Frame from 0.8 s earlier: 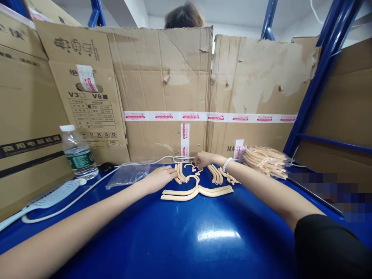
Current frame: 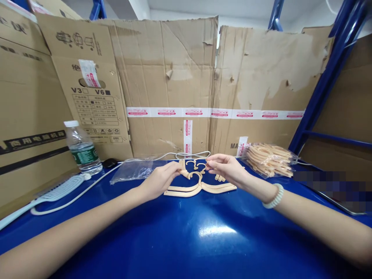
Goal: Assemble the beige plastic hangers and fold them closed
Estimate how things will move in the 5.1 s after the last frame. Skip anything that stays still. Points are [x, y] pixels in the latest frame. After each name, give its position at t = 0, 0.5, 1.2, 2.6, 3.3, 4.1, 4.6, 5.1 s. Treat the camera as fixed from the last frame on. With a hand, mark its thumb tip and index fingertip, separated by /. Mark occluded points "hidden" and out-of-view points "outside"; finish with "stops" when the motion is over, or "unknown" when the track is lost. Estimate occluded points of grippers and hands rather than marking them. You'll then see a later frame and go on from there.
beige plastic hanger: [183, 170] [183, 185] [179, 196] [185, 195] [183, 196] [183, 197] [196, 207] [194, 203]
beige hanger hook: [202, 161] [211, 169] [204, 182] hidden hidden hidden hidden hidden
beige hanger arm: [215, 170] [215, 170] [215, 170] [215, 168] [216, 167] [213, 172] [209, 183] hidden
left hand: [178, 172]/[185, 173] [188, 191]/[185, 171] [193, 200]/[187, 202] [195, 199]/[187, 192] [195, 195]/[189, 193] [196, 203]/[191, 199] [199, 209]/[195, 206] [196, 205]/[194, 203]
right hand: [208, 162]/[207, 160] [207, 183]/[209, 176] [201, 195]/[200, 198] [213, 178]/[211, 175] [214, 169]/[215, 172] [204, 188]/[203, 180] [198, 206]/[200, 197] [193, 204]/[199, 197]

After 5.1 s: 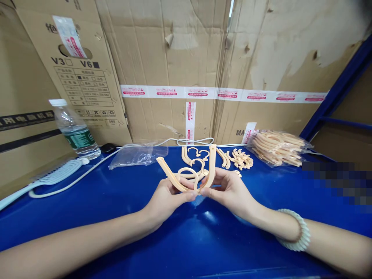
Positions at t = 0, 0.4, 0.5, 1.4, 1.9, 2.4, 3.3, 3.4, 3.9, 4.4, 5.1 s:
beige plastic hanger: [196, 191] [187, 172] [186, 171] [204, 184] stops
beige plastic hanger: [184, 157] [184, 157] [184, 157] [184, 157] [184, 157] [184, 157] [182, 156] [181, 157] [180, 153] [182, 162] [175, 181]
beige hanger hook: [205, 153] [205, 153] [205, 153] [205, 153] [205, 153] [205, 153] [203, 155] [204, 155] [211, 147] [205, 158] [211, 171]
left hand: [200, 194]/[197, 192] [187, 172]/[180, 169] [184, 168]/[177, 167] [174, 186]/[173, 186] [172, 183]/[170, 187] [173, 177]/[170, 181] [185, 166]/[188, 163] [184, 166]/[186, 163] [181, 156]/[184, 157] [186, 172]/[181, 154] [196, 188]/[188, 186]
right hand: [197, 193]/[202, 186] [220, 174]/[223, 170] [224, 172]/[222, 168] [239, 188]/[241, 186] [238, 187]/[241, 184] unknown

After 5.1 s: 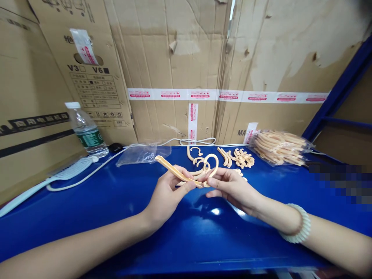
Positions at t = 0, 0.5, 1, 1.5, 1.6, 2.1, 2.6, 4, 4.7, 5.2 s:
beige plastic hanger: [179, 174] [181, 182] [187, 185] [188, 186] [189, 186] [188, 186] [185, 185] [203, 197] [198, 166] [207, 175]
beige hanger arm: [224, 157] [224, 157] [224, 157] [224, 157] [226, 156] [228, 155] [219, 144] [216, 170] hidden hidden
left hand: [198, 182]/[191, 179] [200, 188]/[195, 188] [202, 189]/[195, 185] [204, 189]/[200, 185] [204, 187]/[201, 183] [203, 188]/[199, 183] [204, 187]/[198, 183] [207, 201]/[200, 195] [186, 166]/[182, 166] [178, 177]/[176, 176]
right hand: [207, 180]/[204, 180] [204, 187]/[205, 185] [204, 187]/[207, 189] [218, 161]/[218, 167] [222, 159]/[223, 161] [224, 154]/[224, 155] [226, 155]/[230, 143] [206, 196]/[205, 187] [229, 172]/[230, 167] [234, 179]/[238, 176]

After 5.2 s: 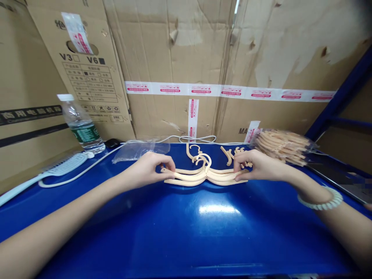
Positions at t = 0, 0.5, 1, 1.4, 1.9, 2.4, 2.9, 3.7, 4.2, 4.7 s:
beige plastic hanger: [206, 174] [209, 184] [207, 178] [208, 181] stops
beige plastic hanger: [188, 153] [188, 153] [188, 153] [188, 153] [188, 151] [184, 162] [183, 157] [176, 183] [181, 195] [183, 193]
beige hanger hook: [196, 147] [196, 147] [196, 147] [196, 147] [198, 146] [209, 150] [214, 151] [217, 170] hidden hidden
left hand: [176, 177]/[173, 175] [176, 185]/[174, 188] [176, 179]/[170, 184] [182, 159]/[183, 162] [189, 152]/[190, 155] [177, 162]/[187, 160] [178, 157]/[179, 160] [202, 188]/[196, 186] [204, 195]/[201, 195] [204, 197]/[201, 197]
right hand: [234, 180]/[239, 177] [241, 194]/[244, 187] [239, 190]/[244, 186] [219, 152]/[215, 156] [202, 151]/[200, 150] [219, 158]/[218, 154] [218, 167]/[218, 166] [208, 185]/[208, 183] [207, 187]/[204, 189] [206, 187]/[209, 190]

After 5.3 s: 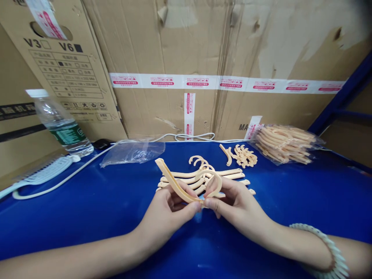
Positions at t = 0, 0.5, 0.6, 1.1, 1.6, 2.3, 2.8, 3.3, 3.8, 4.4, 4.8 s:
beige plastic hanger: [183, 195] [184, 196] [185, 196] [185, 196] [184, 192] [205, 212] [204, 211] [193, 186] [206, 181] [209, 200] [208, 195]
beige hanger arm: [227, 154] [227, 153] [227, 154] [229, 152] [220, 147] [219, 179] hidden hidden hidden hidden hidden
left hand: [205, 204]/[195, 199] [202, 201]/[188, 196] [202, 201]/[188, 195] [203, 201]/[191, 195] [201, 198]/[189, 191] [207, 216]/[196, 203] [205, 216]/[197, 206] [190, 187]/[183, 182] [176, 185]/[170, 183] [172, 198]/[165, 205] [174, 196]/[168, 201]
right hand: [200, 202]/[207, 201] [227, 161]/[220, 161] [231, 161]/[224, 163] [241, 140]/[235, 138] [224, 168]/[224, 160] [208, 209]/[207, 196] [207, 216]/[208, 207] [228, 197]/[227, 187] [241, 186]/[234, 182] [243, 213]/[248, 210] [241, 203]/[246, 201]

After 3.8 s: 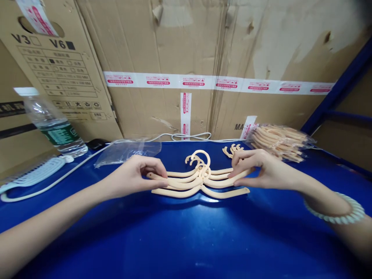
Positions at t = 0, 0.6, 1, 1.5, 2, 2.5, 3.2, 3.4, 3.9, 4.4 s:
beige plastic hanger: [201, 169] [201, 169] [201, 169] [200, 167] [196, 157] [196, 145] stops
beige plastic hanger: [201, 174] [201, 174] [201, 174] [201, 172] [197, 161] [197, 148] [195, 149] stops
beige plastic hanger: [202, 181] [202, 181] [202, 181] [202, 177] [197, 164] [197, 152] [196, 152] [196, 151] stops
beige plastic hanger: [202, 188] [202, 188] [202, 188] [202, 183] [197, 168] [197, 155] [196, 155] [196, 155] stops
beige plastic hanger: [201, 181] [203, 199] [203, 194] [202, 189] [197, 173] [197, 158] [196, 157] [197, 157] stops
pile of small beige clips: [236, 150] [236, 150] [236, 150] [236, 150] [236, 150] [236, 150] [243, 153] [246, 152] [246, 147] [246, 147]
left hand: [171, 184]/[165, 183] [167, 198]/[160, 205] [169, 196]/[163, 201] [179, 199]/[181, 188] [193, 188]/[187, 164] [193, 166]/[187, 150] [194, 167]/[188, 151] [193, 167]/[188, 150] [190, 186]/[190, 163] [188, 180]/[185, 159]
right hand: [235, 185]/[229, 181] [237, 211]/[241, 208] [235, 202]/[240, 200] [221, 199]/[217, 180] [203, 178]/[205, 160] [201, 161]/[203, 148] [238, 163]/[231, 159] [236, 158]/[232, 152] [221, 158]/[221, 159] [222, 157]/[220, 157]

